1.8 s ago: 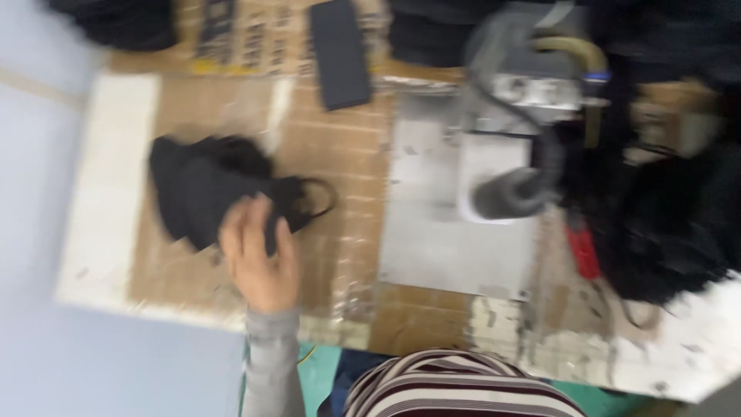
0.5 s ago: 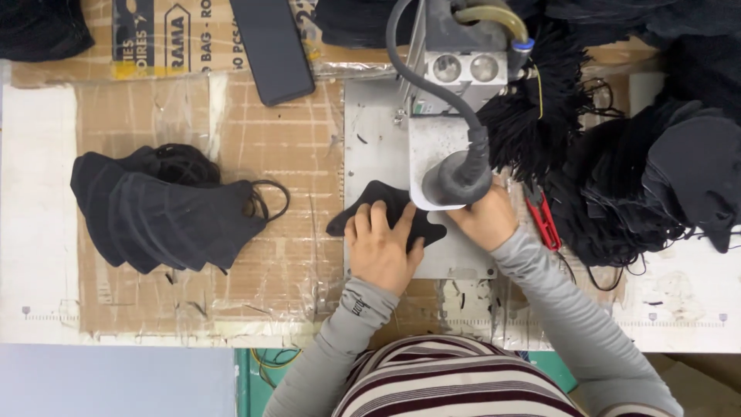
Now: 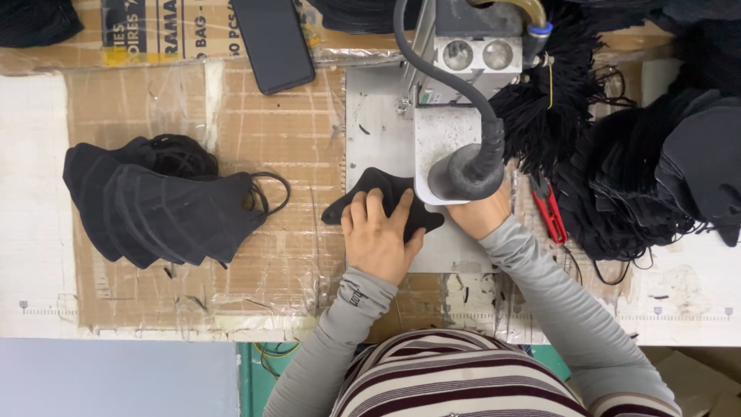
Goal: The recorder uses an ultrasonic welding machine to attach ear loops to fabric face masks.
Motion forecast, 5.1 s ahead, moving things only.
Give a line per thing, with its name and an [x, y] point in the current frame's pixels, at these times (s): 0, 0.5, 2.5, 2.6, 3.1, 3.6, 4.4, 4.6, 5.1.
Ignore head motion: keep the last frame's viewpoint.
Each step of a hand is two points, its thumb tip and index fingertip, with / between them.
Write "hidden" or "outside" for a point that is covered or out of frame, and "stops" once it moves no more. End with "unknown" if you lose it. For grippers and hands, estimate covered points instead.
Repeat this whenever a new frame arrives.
black fabric face mask: [382, 204] [376, 186] [172, 216] [196, 222] stops
black fabric face mask: [706, 164] [706, 164] hidden hidden [722, 149] [673, 270] [400, 222] [397, 215] [394, 206]
black elastic ear loop: hidden [478, 237] [254, 192] [272, 199] stops
black elastic ear loop: hidden hidden hidden hidden hidden hidden [491, 138] [485, 151] [471, 180]
left hand: [421, 232]/[408, 190] [417, 212]/[400, 169] [182, 235]/[122, 204] [192, 231]/[130, 210] [335, 244]/[328, 217] [481, 284]/[487, 259] [425, 242]/[404, 213] [414, 230]/[415, 196] [427, 234]/[414, 190]
right hand: [441, 187]/[446, 172] [475, 220]/[462, 212] [612, 152]/[611, 147] [654, 175]/[655, 169] [661, 181]/[694, 158] [614, 265]/[627, 259] [485, 158]/[481, 150] [456, 195]/[454, 181] [438, 188]/[446, 173]

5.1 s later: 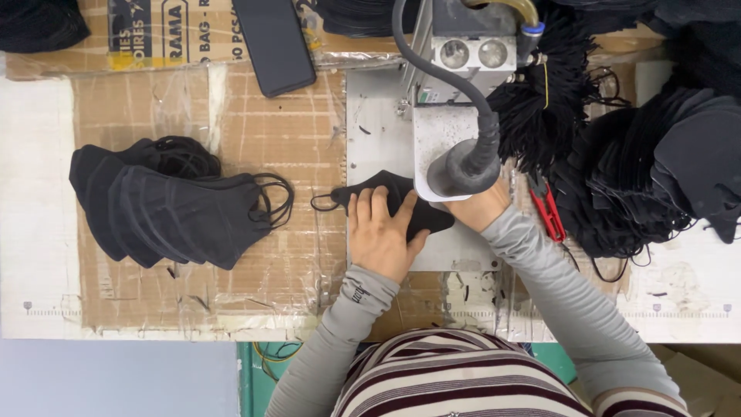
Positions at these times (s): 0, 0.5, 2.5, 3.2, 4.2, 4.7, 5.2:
black fabric face mask: [391, 205] [386, 195] [202, 197] [209, 221] stops
black fabric face mask: [702, 162] [702, 162] hidden [712, 146] [481, 278] [472, 272] [454, 287]
black elastic ear loop: [467, 179] [455, 206] [282, 179] [289, 196] [289, 196] hidden hidden
left hand: [425, 233]/[412, 190] [419, 225]/[406, 184] [216, 215]/[184, 186] [323, 225]/[312, 200] [463, 286]/[450, 227] [459, 304]/[445, 260] [455, 322]/[446, 302]
right hand: [435, 188]/[443, 174] [455, 202]/[458, 182] unknown

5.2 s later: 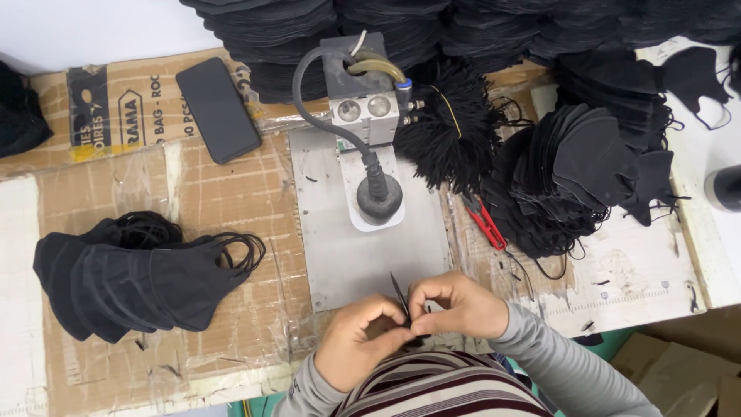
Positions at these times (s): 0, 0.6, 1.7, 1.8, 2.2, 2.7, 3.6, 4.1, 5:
black fabric face mask: [403, 306] [401, 280] [372, 263] [362, 252] [349, 252] [346, 247] [334, 233] [331, 223] [360, 247]
black elastic ear loop: hidden hidden hidden hidden [442, 149] [436, 188] [425, 259] [411, 260] [384, 263]
left hand: [410, 339]/[400, 322] [394, 311]/[386, 300] [380, 291]/[368, 264] [381, 276]/[366, 251] [375, 265]/[366, 231] [377, 264]/[364, 229] [368, 246]/[350, 213] [368, 237]/[349, 204] [340, 266]/[344, 235]
right hand: [417, 330]/[420, 322] [413, 322]/[414, 293] [436, 152]/[433, 144] [435, 150]/[435, 146] [436, 159]/[435, 156] [389, 223]/[387, 208] [417, 244]/[406, 240] [402, 227]/[401, 211] [429, 242]/[423, 225]

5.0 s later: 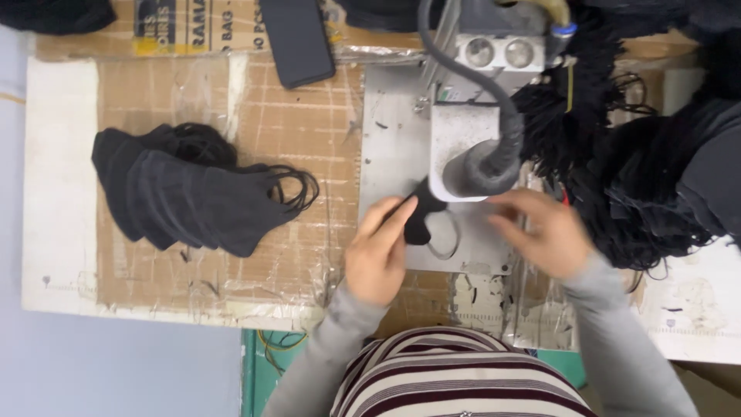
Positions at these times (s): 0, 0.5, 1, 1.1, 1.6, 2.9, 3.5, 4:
black fabric face mask: [417, 211] [204, 207] [191, 205] [223, 210] stops
black fabric face mask: [716, 174] hidden hidden hidden [473, 252] [400, 207] [399, 204] [391, 186]
black elastic ear loop: [443, 235] [281, 190] [267, 186] [275, 184] hidden hidden hidden hidden
left hand: [395, 230]/[408, 197] [209, 228]/[186, 198] [197, 228]/[152, 206] [218, 222]/[177, 201] [453, 271]/[458, 257] [434, 230]/[429, 190] [431, 226]/[425, 186] [426, 210]/[416, 169]

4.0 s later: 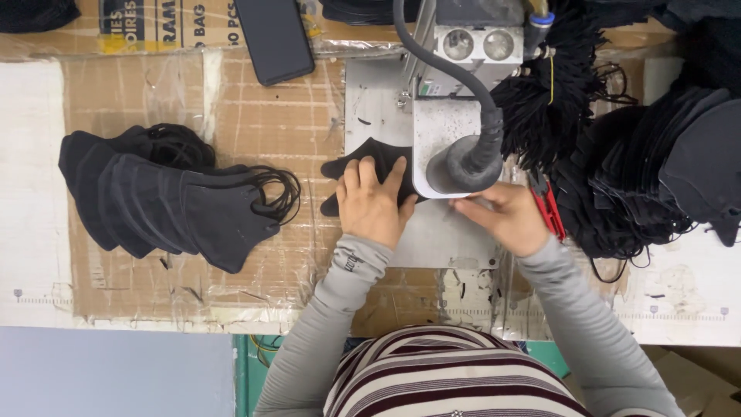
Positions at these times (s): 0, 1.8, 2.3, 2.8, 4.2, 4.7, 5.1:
black fabric face mask: [377, 176] [288, 216] [193, 247] [214, 218] stops
black fabric face mask: [706, 164] hidden hidden [707, 120] [488, 236] [394, 219] [378, 200]
black elastic ear loop: [456, 204] [362, 216] [278, 220] hidden hidden hidden hidden
black elastic ear loop: hidden hidden hidden hidden hidden [521, 102] [468, 229]
left hand: [414, 199]/[401, 157] [283, 226]/[282, 198] [212, 247]/[211, 222] [188, 227]/[151, 211] [419, 253]/[431, 236] [419, 234]/[400, 198] [398, 221]/[398, 185]

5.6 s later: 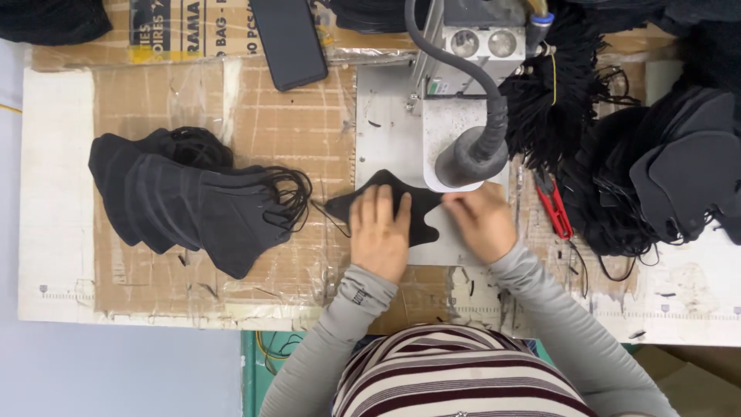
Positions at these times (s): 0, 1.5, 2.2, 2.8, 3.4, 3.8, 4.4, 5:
black fabric face mask: [384, 208] [384, 184] [384, 171] [382, 167] [378, 164] [371, 192] [254, 193] [245, 225]
black fabric face mask: [692, 176] [692, 176] [692, 176] [692, 176] [692, 176] hidden hidden [431, 222]
black elastic ear loop: [447, 202] hidden hidden hidden hidden [406, 209] [314, 187] [306, 201]
left hand: [402, 224]/[404, 192] [427, 205]/[410, 159] [423, 198]/[410, 150] [422, 196]/[408, 147] [417, 194]/[404, 145] [344, 217]/[350, 175] [283, 220]/[253, 200] [419, 257]/[425, 241]
right hand: [447, 204]/[448, 201] [456, 206]/[454, 191] [455, 183]/[458, 172] [456, 191]/[459, 175] [458, 185]/[459, 172] [591, 197]/[620, 182] unknown

